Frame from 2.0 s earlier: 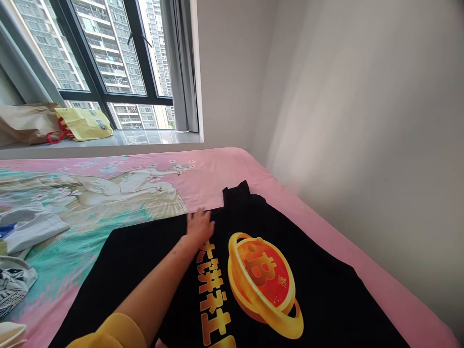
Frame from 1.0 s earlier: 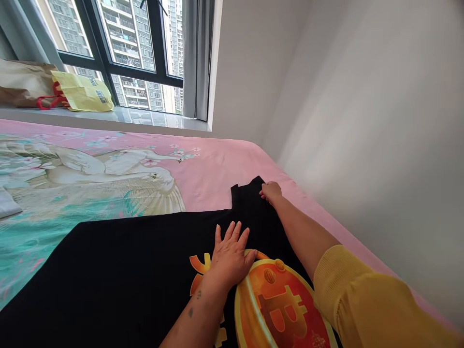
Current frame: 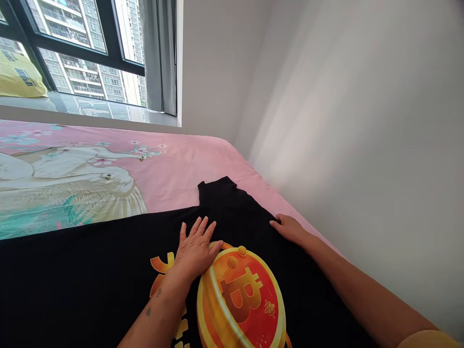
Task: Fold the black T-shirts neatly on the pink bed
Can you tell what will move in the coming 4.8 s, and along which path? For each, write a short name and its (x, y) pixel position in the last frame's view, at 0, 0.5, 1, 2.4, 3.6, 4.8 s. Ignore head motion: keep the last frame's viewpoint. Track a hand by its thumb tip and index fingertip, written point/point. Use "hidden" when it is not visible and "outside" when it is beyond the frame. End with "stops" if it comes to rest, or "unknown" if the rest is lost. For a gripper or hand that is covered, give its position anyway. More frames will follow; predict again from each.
right hand: (273, 216)/(277, 223) (273, 219)/(275, 224) (310, 246)/(312, 253) (295, 224)/(285, 229) (332, 266)/(326, 254) (255, 225)/(257, 213)

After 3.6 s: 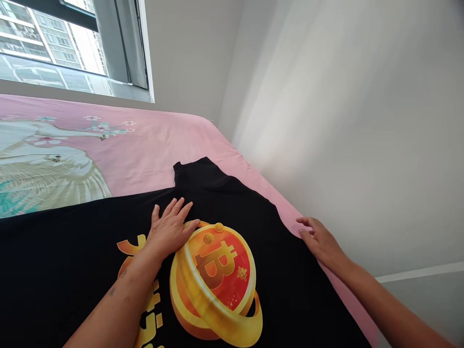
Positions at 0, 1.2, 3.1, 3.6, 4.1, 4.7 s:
black T-shirt with orange logo: (167, 280) (166, 280) outside outside hidden hidden
right hand: (296, 234)/(292, 224) (229, 204)/(233, 192) outside unknown

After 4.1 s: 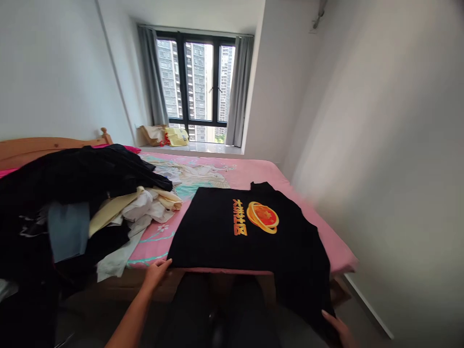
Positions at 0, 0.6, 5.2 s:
left hand: (172, 259)/(168, 262) (171, 259)/(165, 257) (170, 248)/(167, 253)
right hand: (326, 307)/(318, 307) (337, 311)/(333, 309) unknown

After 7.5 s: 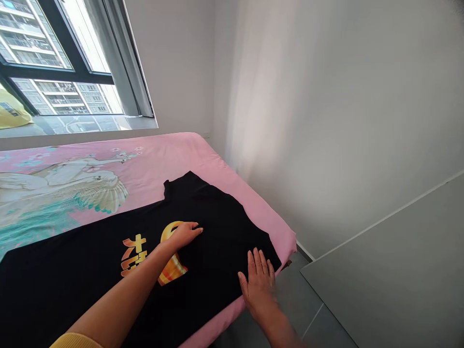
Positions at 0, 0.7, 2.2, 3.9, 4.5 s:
black T-shirt with orange logo: (152, 271) (155, 269) (154, 275) (131, 318) (141, 316)
left hand: (203, 228)/(198, 234) (212, 213)/(213, 208) (31, 258)/(27, 250) outside outside
right hand: (240, 271)/(249, 251) (239, 270)/(249, 248) (192, 239)/(197, 230) (216, 213)/(216, 208) (239, 255)/(235, 252)

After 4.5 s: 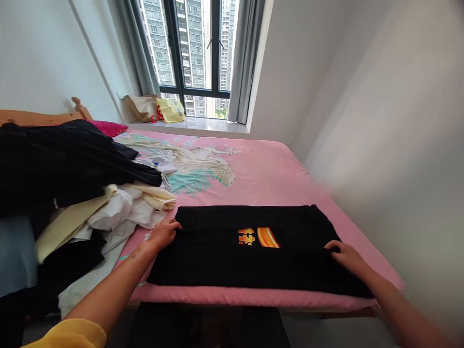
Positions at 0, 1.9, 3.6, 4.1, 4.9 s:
black T-shirt with orange logo: (257, 247) (258, 248) (251, 239) (259, 234) (257, 233)
right hand: (334, 253)/(328, 250) (289, 252)/(285, 243) (331, 223)/(331, 227) (336, 240)/(341, 249) (309, 224)/(301, 212)

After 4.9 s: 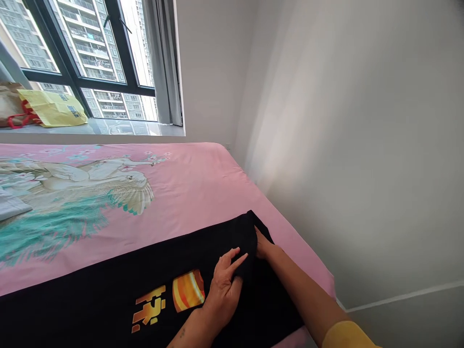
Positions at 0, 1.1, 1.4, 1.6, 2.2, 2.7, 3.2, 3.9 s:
black T-shirt with orange logo: (165, 304) (168, 305) (169, 307) (170, 306) (167, 307) (167, 312) (164, 313) (164, 316)
left hand: (236, 276)/(249, 255) (237, 249)/(230, 229) (238, 251)/(230, 229) (239, 251)/(230, 229) (248, 296)/(255, 275) (248, 311)/(249, 283) (227, 305)/(237, 284) (211, 311)/(229, 290)
right hand: (244, 246)/(235, 232) (233, 227)/(232, 221) (240, 225)/(243, 213) (248, 230)/(246, 221) (267, 237)/(263, 233) (273, 243)/(266, 238) (267, 303)/(265, 282) (282, 295)/(271, 290)

